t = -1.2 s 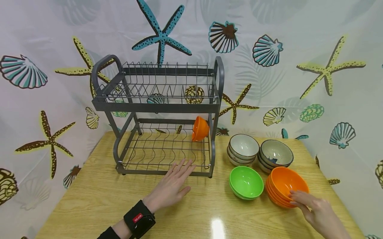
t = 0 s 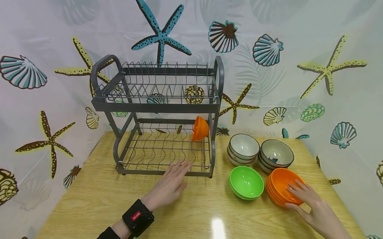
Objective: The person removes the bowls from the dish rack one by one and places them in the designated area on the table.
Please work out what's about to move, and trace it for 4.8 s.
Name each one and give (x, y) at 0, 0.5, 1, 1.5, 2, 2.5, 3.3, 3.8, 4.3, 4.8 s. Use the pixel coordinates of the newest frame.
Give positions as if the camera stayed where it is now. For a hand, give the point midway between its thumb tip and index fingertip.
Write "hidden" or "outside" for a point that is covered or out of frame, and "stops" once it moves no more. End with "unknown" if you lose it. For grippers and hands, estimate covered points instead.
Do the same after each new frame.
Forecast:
orange plastic bowl: (200, 129) (200, 129) (200, 129) (200, 129) (200, 129) (200, 129) (202, 128) (202, 129) (197, 129) (193, 130)
left hand: (190, 171) (188, 167) (184, 162) (185, 155) (187, 145) (192, 133) (200, 132) (198, 133) (194, 132) (190, 133)
right hand: (281, 193) (271, 185) (257, 186) (247, 185) (238, 184) (231, 183) (228, 185) (229, 186) (230, 186) (233, 183)

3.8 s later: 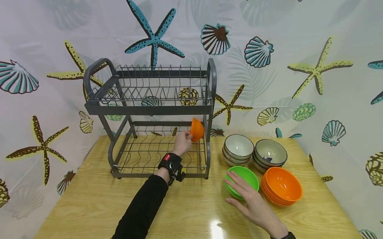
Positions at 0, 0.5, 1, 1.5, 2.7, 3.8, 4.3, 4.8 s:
orange plastic bowl: (197, 130) (191, 130) (188, 132) (188, 138) (202, 159) (221, 166) (250, 164) (268, 166)
left hand: (194, 135) (189, 134) (185, 135) (184, 143) (200, 169) (202, 175) (189, 173) (182, 172)
right hand: (224, 186) (225, 186) (228, 183) (230, 178) (216, 162) (230, 177) (256, 178) (272, 180)

